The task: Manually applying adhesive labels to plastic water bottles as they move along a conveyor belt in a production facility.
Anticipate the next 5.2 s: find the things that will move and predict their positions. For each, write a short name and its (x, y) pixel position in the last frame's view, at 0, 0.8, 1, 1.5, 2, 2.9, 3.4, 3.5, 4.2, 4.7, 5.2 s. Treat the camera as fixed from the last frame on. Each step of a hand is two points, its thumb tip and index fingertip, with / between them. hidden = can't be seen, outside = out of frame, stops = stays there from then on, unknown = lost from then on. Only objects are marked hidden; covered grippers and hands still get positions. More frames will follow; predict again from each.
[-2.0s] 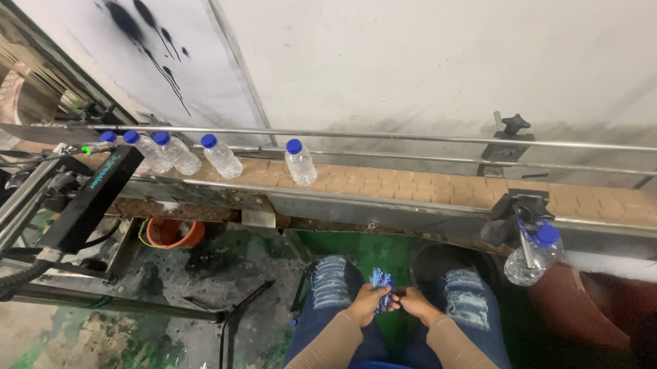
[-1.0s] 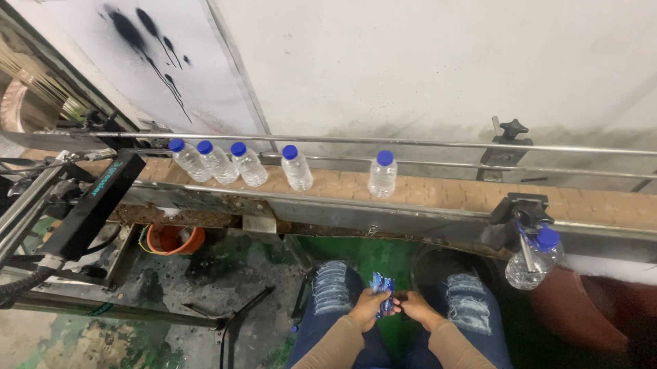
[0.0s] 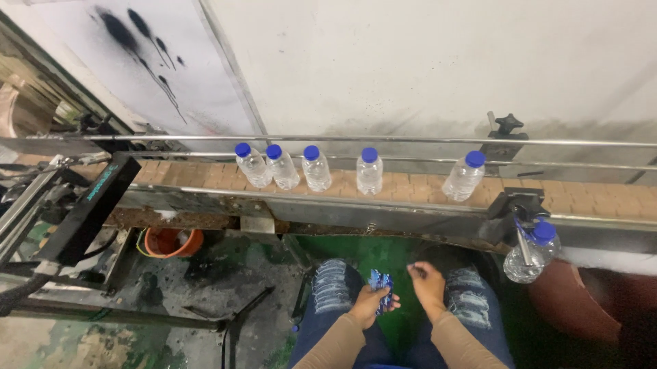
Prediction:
bunch of blue labels: (383, 289) (381, 286) (379, 286) (372, 281) (380, 289) (377, 282) (375, 282) (374, 281) (369, 283) (379, 292) (386, 309)
blue bottle label: (419, 272) (438, 175) (453, 190) (601, 192) (601, 192) (601, 192) (601, 192) (601, 192) hidden hidden hidden
blue bottle label: hidden hidden hidden hidden (454, 153) (537, 187) hidden hidden hidden hidden hidden
blue bottle label: hidden hidden hidden hidden hidden hidden (388, 278) (391, 280) (390, 279) (404, 280) (386, 284)
left hand: (389, 286)/(391, 288) (387, 285)/(390, 289) (387, 286)/(388, 290) (378, 274)/(386, 278) (381, 283)/(393, 282) (383, 279)/(387, 278) (387, 280)/(388, 282) (387, 280)/(388, 283) (382, 278)/(380, 280) (384, 288)/(391, 289) (396, 296)/(400, 300)
right hand: (410, 268)/(411, 265) (452, 180)/(447, 173) (453, 203)/(449, 159) (382, 285)/(383, 286) (451, 163)/(458, 162) (406, 255)/(416, 237) (387, 287)/(386, 272) (383, 291)/(385, 274) (391, 281)/(392, 281) (403, 278)/(403, 273) (392, 279)/(385, 277)

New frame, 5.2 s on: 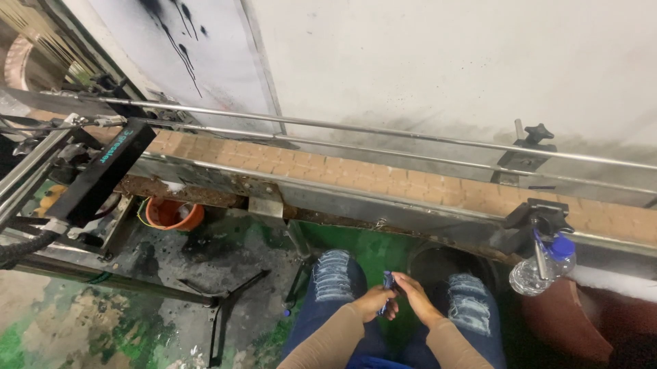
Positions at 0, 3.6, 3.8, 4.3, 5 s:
bunch of blue labels: (385, 304) hidden hidden hidden (427, 299)
blue bottle label: (389, 280) (405, 270) stops
right hand: (396, 276)/(388, 273) (411, 257)/(405, 260) (411, 257)/(405, 259) (411, 257)/(405, 260) (409, 263)/(408, 264)

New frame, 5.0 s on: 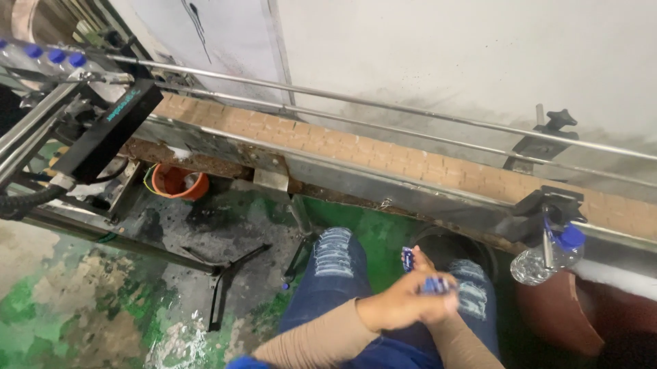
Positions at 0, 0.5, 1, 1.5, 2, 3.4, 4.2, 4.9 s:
bunch of blue labels: (436, 286) (391, 300) (386, 302) (389, 297) (395, 296) (393, 284) (398, 287) (400, 286)
blue bottle label: (408, 258) (399, 268) (385, 272) (407, 268) (407, 271) (415, 260) (390, 127) (450, 166)
left hand: (452, 306)/(440, 310) (398, 281)/(403, 291) (399, 282)/(405, 288) (396, 278)/(402, 288) (407, 293)/(410, 294) (400, 285)/(402, 283) (407, 285)/(409, 285) (407, 283)/(408, 284)
right hand: (415, 249)/(414, 249) (399, 258)/(394, 262) (389, 262)/(378, 272) (406, 257)/(400, 264) (400, 260)/(401, 260) (409, 258)/(409, 258) (377, 145)/(375, 136) (426, 161)/(436, 160)

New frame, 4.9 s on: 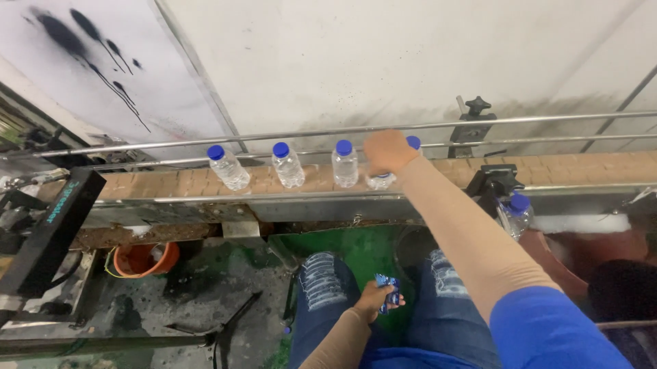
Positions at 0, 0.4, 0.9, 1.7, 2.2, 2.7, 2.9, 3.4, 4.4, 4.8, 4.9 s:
bunch of blue labels: (388, 291) (372, 277) (366, 276) (381, 292) (384, 283) (378, 278) (371, 279) (383, 287) stops
blue bottle label: (379, 174) (656, 141) (656, 141) (656, 141) (656, 141) (656, 141) (656, 141) hidden hidden hidden hidden
blue bottle label: hidden hidden (379, 267) (426, 160) (538, 160) (538, 160) (538, 160) (538, 160) hidden hidden hidden
blue bottle label: hidden hidden hidden hidden hidden hidden (386, 279) (401, 267) (345, 157) (358, 159) (368, 166)
left hand: (393, 286)/(395, 286) (381, 267)/(382, 271) (375, 262)/(378, 266) (383, 278)/(393, 283) (388, 276)/(390, 277) (389, 272)/(387, 275) (379, 269)/(385, 275) (385, 283)/(391, 281) (389, 283)/(391, 286) stops
right hand: (371, 170)/(379, 167) (372, 250)/(376, 226) (379, 260)/(376, 265) (431, 167)/(426, 152) (405, 211)/(403, 199) (383, 278)/(383, 279) (386, 274)/(386, 278) (404, 255)/(401, 257) (339, 175)/(335, 171) (365, 159)/(355, 148) (375, 158)/(364, 155)

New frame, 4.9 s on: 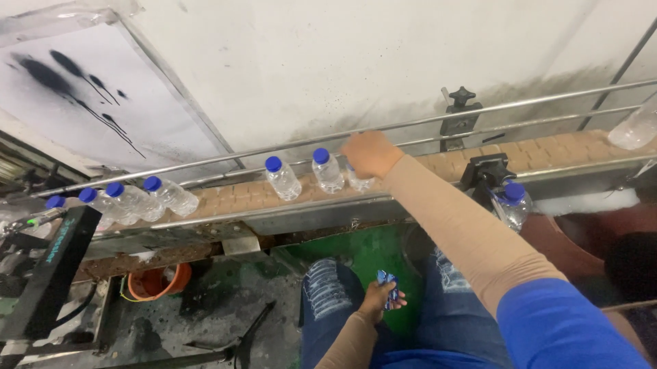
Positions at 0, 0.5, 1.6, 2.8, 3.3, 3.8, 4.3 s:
bunch of blue labels: (388, 287) (383, 281) (386, 282) (369, 275) (364, 275) (380, 284) (380, 279)
blue bottle label: (352, 170) hidden (502, 149) (502, 149) hidden hidden hidden
blue bottle label: hidden hidden (327, 181) (399, 175) stops
blue bottle label: hidden hidden hidden hidden (372, 252) (360, 170) (410, 168)
left hand: (393, 282)/(397, 283) (387, 274)/(390, 277) (387, 275)/(395, 274) (376, 265)/(380, 269) (367, 263)/(374, 266) (383, 278)/(388, 274) (387, 273)/(390, 277)
right hand: (360, 161)/(349, 159) (374, 179)/(370, 155) (321, 186)/(319, 179) (372, 227)/(372, 207) (377, 244)/(378, 245) (363, 161)/(355, 145) (408, 173)/(395, 143)

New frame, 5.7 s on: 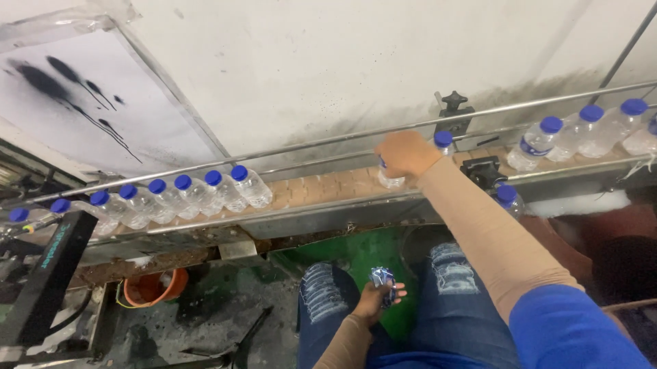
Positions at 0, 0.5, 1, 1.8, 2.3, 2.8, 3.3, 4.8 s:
bunch of blue labels: (384, 284) (375, 281) (373, 283) (387, 288) (369, 280) (373, 284) (388, 287) (381, 286)
blue bottle label: (384, 164) (447, 161) (447, 161) (447, 161) (447, 161) hidden hidden hidden
blue bottle label: hidden hidden (369, 253) (366, 171) (417, 175) (417, 175) (417, 175) hidden
blue bottle label: hidden hidden hidden hidden hidden (373, 239) (402, 156) (549, 143)
left hand: (391, 279)/(395, 281) (381, 271)/(384, 276) (367, 266)/(379, 272) (391, 277)/(398, 281) (379, 272)/(380, 273) (369, 269)/(384, 273) (393, 282)/(401, 280) (382, 278)/(395, 278)
right hand: (389, 162)/(387, 164) (375, 228)/(373, 205) (368, 240)/(369, 243) (376, 171)/(365, 167) (368, 247)/(370, 219) (374, 232)/(374, 238) (411, 160)/(393, 148) (409, 153)/(415, 155)

